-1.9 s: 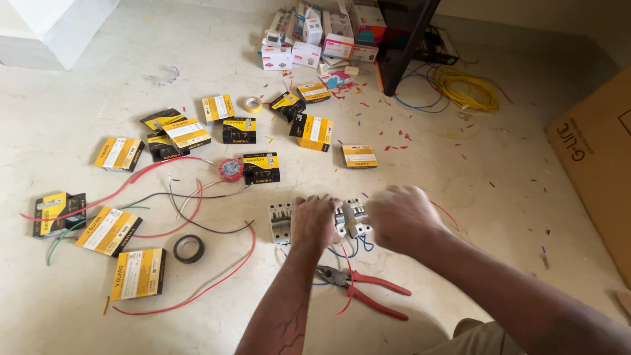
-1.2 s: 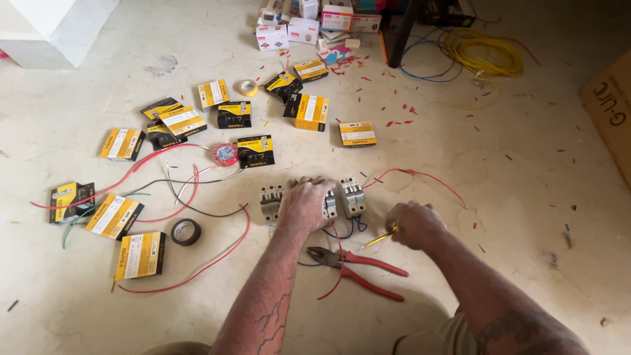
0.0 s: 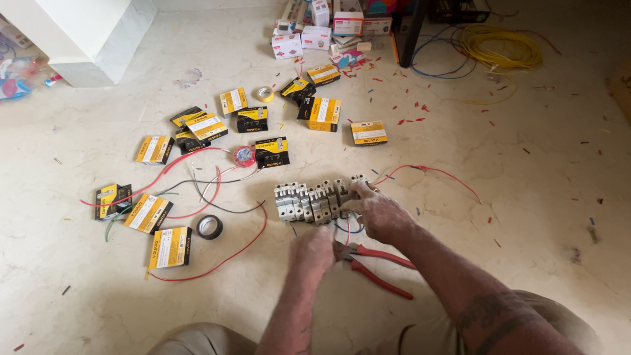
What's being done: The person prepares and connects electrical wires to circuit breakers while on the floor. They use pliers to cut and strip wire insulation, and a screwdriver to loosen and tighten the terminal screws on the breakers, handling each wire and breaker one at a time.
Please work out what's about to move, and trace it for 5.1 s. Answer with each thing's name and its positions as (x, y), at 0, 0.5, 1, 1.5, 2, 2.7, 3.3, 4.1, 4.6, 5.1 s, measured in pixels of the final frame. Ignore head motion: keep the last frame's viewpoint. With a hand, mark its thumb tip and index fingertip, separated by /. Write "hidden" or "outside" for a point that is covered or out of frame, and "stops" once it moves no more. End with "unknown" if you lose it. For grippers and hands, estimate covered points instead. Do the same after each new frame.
red-handled pliers: (361, 257) (361, 257) (361, 257) (361, 257) (361, 257) (391, 267) (394, 261) (372, 259) (370, 260) (366, 261)
short blue wire: (295, 233) (295, 233) (295, 233) (295, 233) (295, 233) (339, 290) (330, 289) (332, 286) stops
short red wire piece: (348, 233) hidden hidden hidden (354, 244) (344, 254) (343, 245) (292, 270) hidden hidden
left hand: (331, 241)/(332, 242) (339, 218)/(339, 219) (330, 219)/(333, 216) (330, 226)/(331, 223) (328, 252)/(322, 251) (330, 257)/(331, 256) (341, 243)/(343, 248) (341, 244)/(340, 249) (339, 246)/(340, 250) (334, 246)/(336, 251)
right hand: (360, 222)/(342, 211) (362, 218)/(344, 211) (355, 223)/(348, 210) (352, 220)/(344, 209) (358, 218)/(358, 214) (407, 277)/(413, 269) (412, 287)/(400, 281) (380, 276)/(382, 277) (373, 275)/(380, 281) (351, 275)/(384, 285)

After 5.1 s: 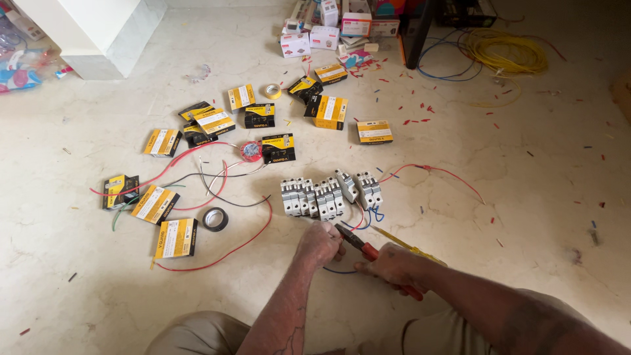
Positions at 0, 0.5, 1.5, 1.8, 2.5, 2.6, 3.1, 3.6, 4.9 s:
red-handled pliers: (371, 252) (370, 257) (369, 256) (369, 255) (385, 266) (395, 251) (398, 217) (388, 219) (385, 217)
short blue wire: (335, 271) (326, 281) (327, 290) (327, 291) (286, 247) (299, 256) stops
left hand: (339, 239)/(340, 243) (335, 241)/(337, 241) (332, 235)/(343, 242) (331, 234)/(341, 241) (324, 226)/(329, 224) (342, 231)/(347, 221) (365, 222)/(367, 219) (348, 196)/(354, 204) (350, 204)/(353, 214)
right hand: (355, 266)/(388, 276) (369, 278)/(372, 281) (368, 271)/(371, 275) (372, 272)/(378, 277) (408, 281)/(393, 280) (418, 266)/(401, 266) (406, 234)/(406, 237) (385, 231)/(382, 229) (380, 229)/(400, 229)

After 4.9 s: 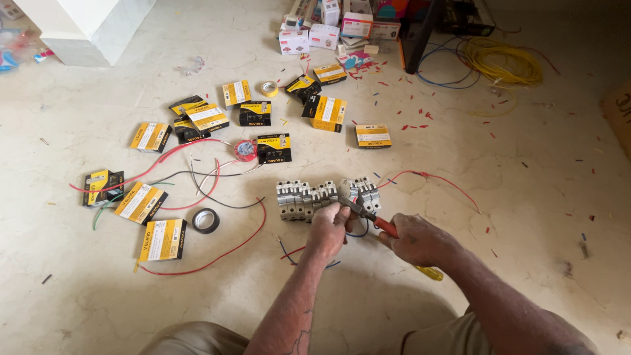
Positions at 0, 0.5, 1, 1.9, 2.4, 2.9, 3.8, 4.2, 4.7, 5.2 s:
red-handled pliers: (385, 225) (384, 236) (380, 233) (378, 202) (378, 197) (369, 199) (361, 212) (355, 209) (354, 208) (366, 209)
longer red wire: hidden hidden hidden hidden hidden (196, 163) (300, 268) (291, 273) (300, 265) (300, 251)
left hand: (349, 209)/(351, 220) (372, 232)/(346, 235) (367, 226)/(342, 240) (311, 216)/(321, 223) (239, 176)/(240, 173) (205, 161)/(213, 147) (328, 189)/(331, 193) (324, 187)/(324, 190) (325, 187)/(325, 188) (353, 212)/(327, 210)
right hand: (379, 236)/(399, 237) (382, 250)/(397, 249) (383, 243)/(392, 244) (372, 212)/(376, 221) (370, 203)/(375, 223) (361, 211)/(367, 226) (356, 227)/(358, 237) (352, 221)/(360, 229) (354, 222)/(367, 229) (356, 223)/(368, 238)

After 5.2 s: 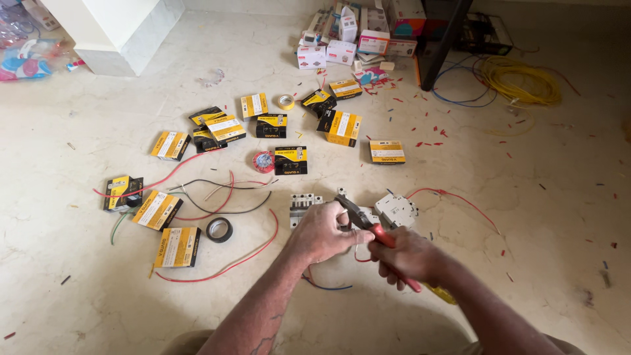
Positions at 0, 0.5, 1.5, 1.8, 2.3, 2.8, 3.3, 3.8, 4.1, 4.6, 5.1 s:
red-handled pliers: (379, 233) (378, 231) (383, 292) (382, 289) (373, 282) stops
longer red wire: (310, 273) (326, 292) (332, 289) (325, 301) (328, 295) (317, 295) (365, 247) stops
left hand: (365, 235)/(338, 231) (362, 217)/(345, 221) (355, 226)/(357, 231) (354, 250)/(360, 242) (361, 239)/(363, 244) (359, 237)/(358, 241) (358, 248)/(363, 245) (356, 250)/(361, 246) (351, 246)/(359, 243) stops
right hand: (368, 247)/(379, 262) (375, 246)/(382, 261) (399, 310)/(408, 307) (378, 282)/(387, 260) (376, 239)/(376, 232) (372, 238)/(373, 231) (372, 250)/(374, 248) (374, 246)/(373, 255) (374, 250)/(368, 239) (376, 242)/(375, 245) (379, 248)/(368, 236)

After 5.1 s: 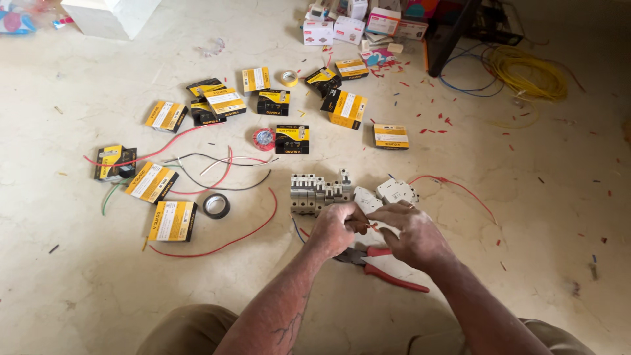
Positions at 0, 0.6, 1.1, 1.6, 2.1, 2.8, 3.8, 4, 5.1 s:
longer red wire: (371, 226) (368, 229) (370, 227) (298, 257) (368, 225) (360, 228) (369, 229) (365, 225) (344, 299)
right hand: (383, 230)/(373, 217) (376, 226)/(371, 235) (375, 233)/(371, 224) (376, 227)/(374, 237) (377, 232)/(375, 225) (369, 228)/(371, 231) (379, 227)/(381, 223) (376, 228)/(375, 217) (434, 284)/(434, 261)

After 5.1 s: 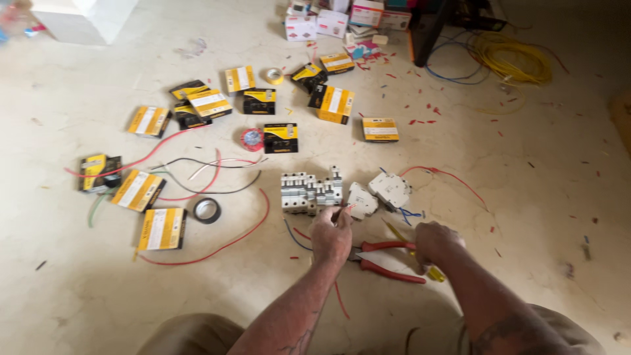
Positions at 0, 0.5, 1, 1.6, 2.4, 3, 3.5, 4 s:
yellow screwdriver: (418, 254) (419, 188) (373, 171) (361, 173) (361, 177) (356, 174) hidden hidden
longer red wire: (337, 291) (331, 299) (327, 231) stops
left hand: (346, 210)/(344, 210) (343, 201)/(340, 205) (330, 192)/(327, 152) (332, 196)/(338, 166) (333, 198)/(340, 165) (335, 206)/(341, 166) (337, 209)/(337, 189) (336, 210)/(335, 174)
right hand: (425, 269)/(424, 246) (401, 197)/(410, 190) (356, 177)/(368, 159) (347, 178)/(358, 162) (345, 183)/(354, 169) (347, 179)/(355, 165) (348, 186)/(344, 187) (351, 190)/(351, 184)

